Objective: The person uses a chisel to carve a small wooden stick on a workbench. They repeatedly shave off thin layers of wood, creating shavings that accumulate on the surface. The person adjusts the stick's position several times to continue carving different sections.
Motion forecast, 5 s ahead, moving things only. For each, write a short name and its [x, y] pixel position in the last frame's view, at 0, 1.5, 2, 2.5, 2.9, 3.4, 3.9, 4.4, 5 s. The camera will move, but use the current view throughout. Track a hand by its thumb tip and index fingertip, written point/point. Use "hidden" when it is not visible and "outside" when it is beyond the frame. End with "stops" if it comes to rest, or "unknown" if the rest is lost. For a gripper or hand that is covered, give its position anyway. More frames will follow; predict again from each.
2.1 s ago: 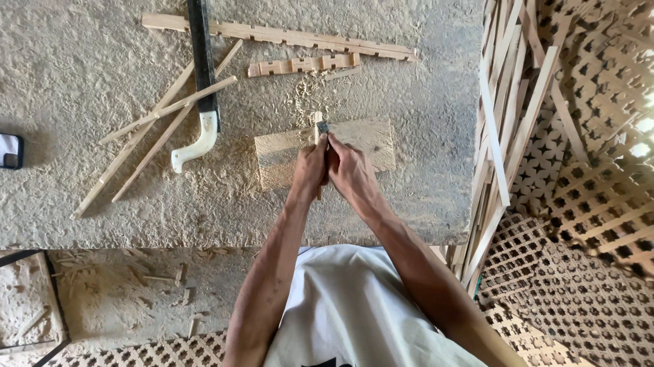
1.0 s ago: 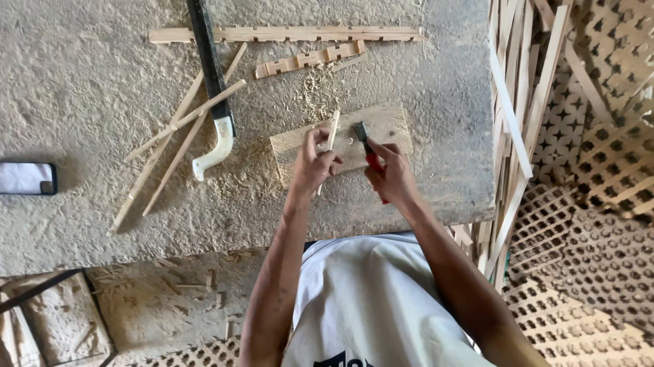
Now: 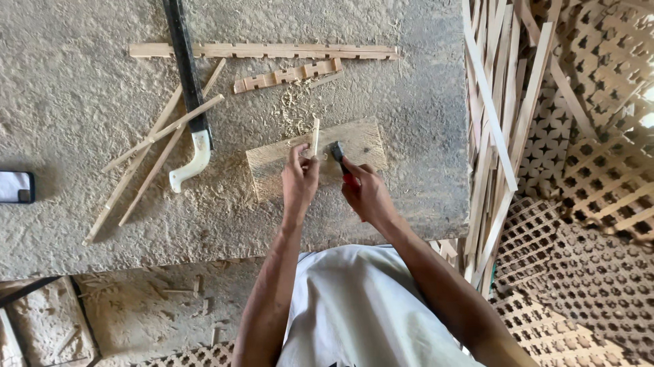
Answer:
red-handled chisel: [347, 176] [336, 168] [335, 161] [331, 154] [331, 156] [330, 155] [334, 157] [328, 151] [328, 149]
left hand: [313, 158]/[307, 146] [317, 137]/[323, 149] [319, 134]/[324, 146] [317, 131]/[327, 149] [323, 128]/[331, 142] [317, 123]/[328, 143] [317, 126]/[320, 143] [319, 128]/[323, 149] [318, 124]/[326, 148]
right hand: [345, 190]/[341, 162] [332, 165]/[331, 145] [327, 158]/[327, 138] [326, 150]/[323, 128] [327, 153]/[322, 133] [325, 150]/[322, 128] [329, 152]/[327, 131] [328, 148]/[325, 128] [327, 148]/[324, 125]

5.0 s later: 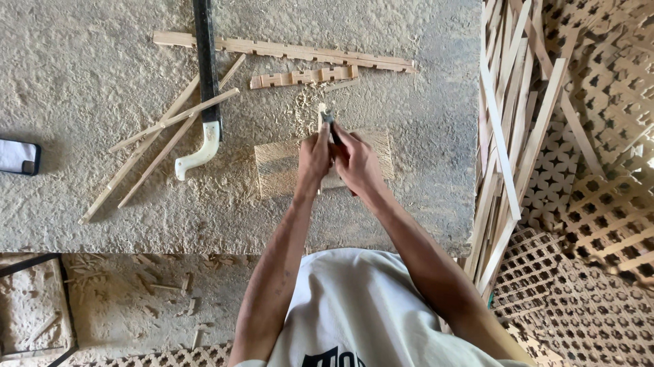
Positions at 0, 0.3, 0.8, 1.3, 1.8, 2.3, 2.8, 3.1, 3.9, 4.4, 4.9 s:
red-handled chisel: [336, 150] [334, 154] [333, 149] [345, 152] [371, 165] [370, 167] [369, 166] [369, 166] [364, 164] [343, 167] [340, 164]
small thin wooden stick: [321, 148] [318, 149] [318, 150] [318, 147] [310, 162] [313, 138] [325, 140] [326, 138] [323, 129] stops
left hand: [329, 124]/[335, 149] [327, 127]/[330, 148] [326, 129]/[328, 154] [317, 129]/[332, 147] [304, 146]/[320, 136] [315, 135]/[317, 130] [332, 158]/[333, 145] [328, 154]/[328, 143] [326, 151]/[323, 138] [334, 155]/[323, 161] [328, 157]/[324, 160]
right hand: [336, 149]/[335, 125] [330, 154]/[329, 132] [332, 151]/[331, 128] [333, 150]/[343, 120] [371, 173]/[370, 146] [367, 177]/[368, 155] [369, 175]/[366, 153] [370, 175]/[368, 142] [360, 171]/[362, 147] [341, 163]/[337, 146] [338, 160]/[333, 156]

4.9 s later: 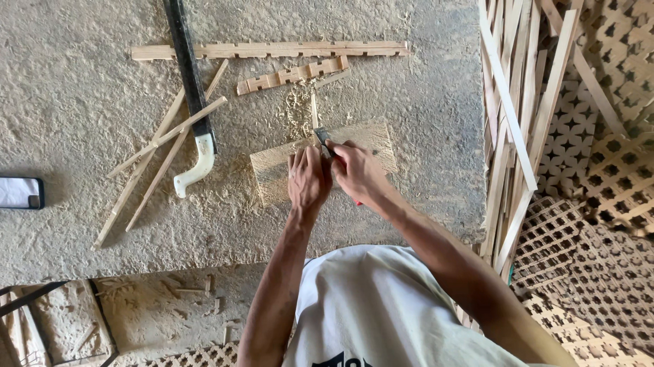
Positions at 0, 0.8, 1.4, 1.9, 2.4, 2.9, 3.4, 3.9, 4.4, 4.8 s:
red-handled chisel: [338, 165] [331, 155] [346, 162] [339, 162] [337, 162] [334, 157] [325, 138] [332, 168] [332, 165] [330, 160]
left hand: [326, 158]/[322, 162] [323, 159]/[321, 158] [323, 152]/[316, 159] [322, 150]/[316, 160] [322, 152]/[319, 162] [324, 153]/[318, 158] [322, 151]/[317, 160] [313, 153]/[312, 159] stops
right hand: [336, 162]/[330, 158] [324, 153]/[321, 135] [349, 177]/[347, 151] [342, 177]/[341, 157] [340, 172]/[340, 159] [339, 169]/[337, 156] [327, 148]/[323, 135] [337, 178]/[336, 165] [338, 176]/[339, 159] [337, 171]/[335, 159]

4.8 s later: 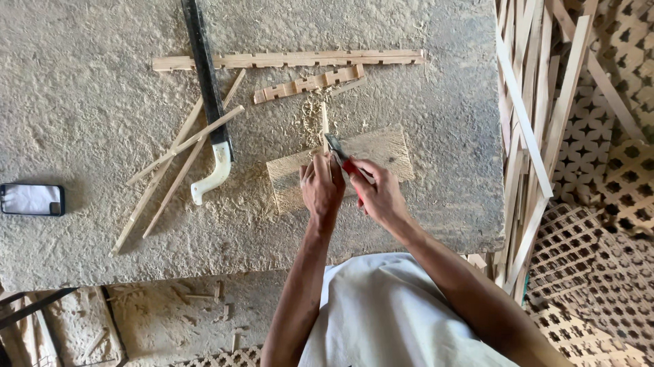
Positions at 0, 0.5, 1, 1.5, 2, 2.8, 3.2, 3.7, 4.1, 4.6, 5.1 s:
red-handled chisel: [348, 167] [343, 151] [350, 169] [349, 160] [346, 139] [358, 170] [356, 169] [354, 168] [351, 164] [347, 153] [351, 164]
right hand: [356, 179]/[353, 166] [351, 161]/[347, 150] [357, 179]/[352, 167] [354, 168]/[351, 158] [347, 148]/[344, 137] [366, 181]/[361, 170] [362, 179]/[359, 168] [360, 179]/[355, 167] [357, 174]/[353, 163] [350, 164]/[347, 151] [357, 174]/[353, 163]

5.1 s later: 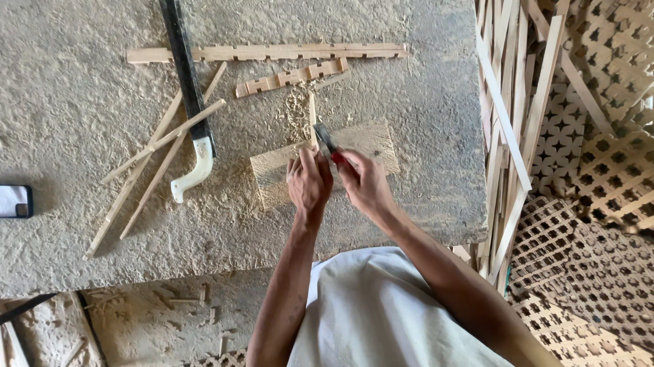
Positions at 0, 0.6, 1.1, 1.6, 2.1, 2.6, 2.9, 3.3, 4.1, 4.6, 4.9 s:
red-handled chisel: [336, 157] [334, 145] [339, 162] [336, 158] [332, 156] [333, 153] [333, 161] [330, 157] [327, 148] stops
right hand: [342, 167]/[338, 156] [338, 152]/[335, 142] [345, 171]/[340, 159] [342, 165]/[337, 157] [338, 165]/[332, 157] [339, 163]/[332, 157] [337, 174]/[333, 159] [335, 167]/[331, 157] [330, 159]/[324, 149] [334, 164]/[328, 148] [333, 156]/[329, 148]

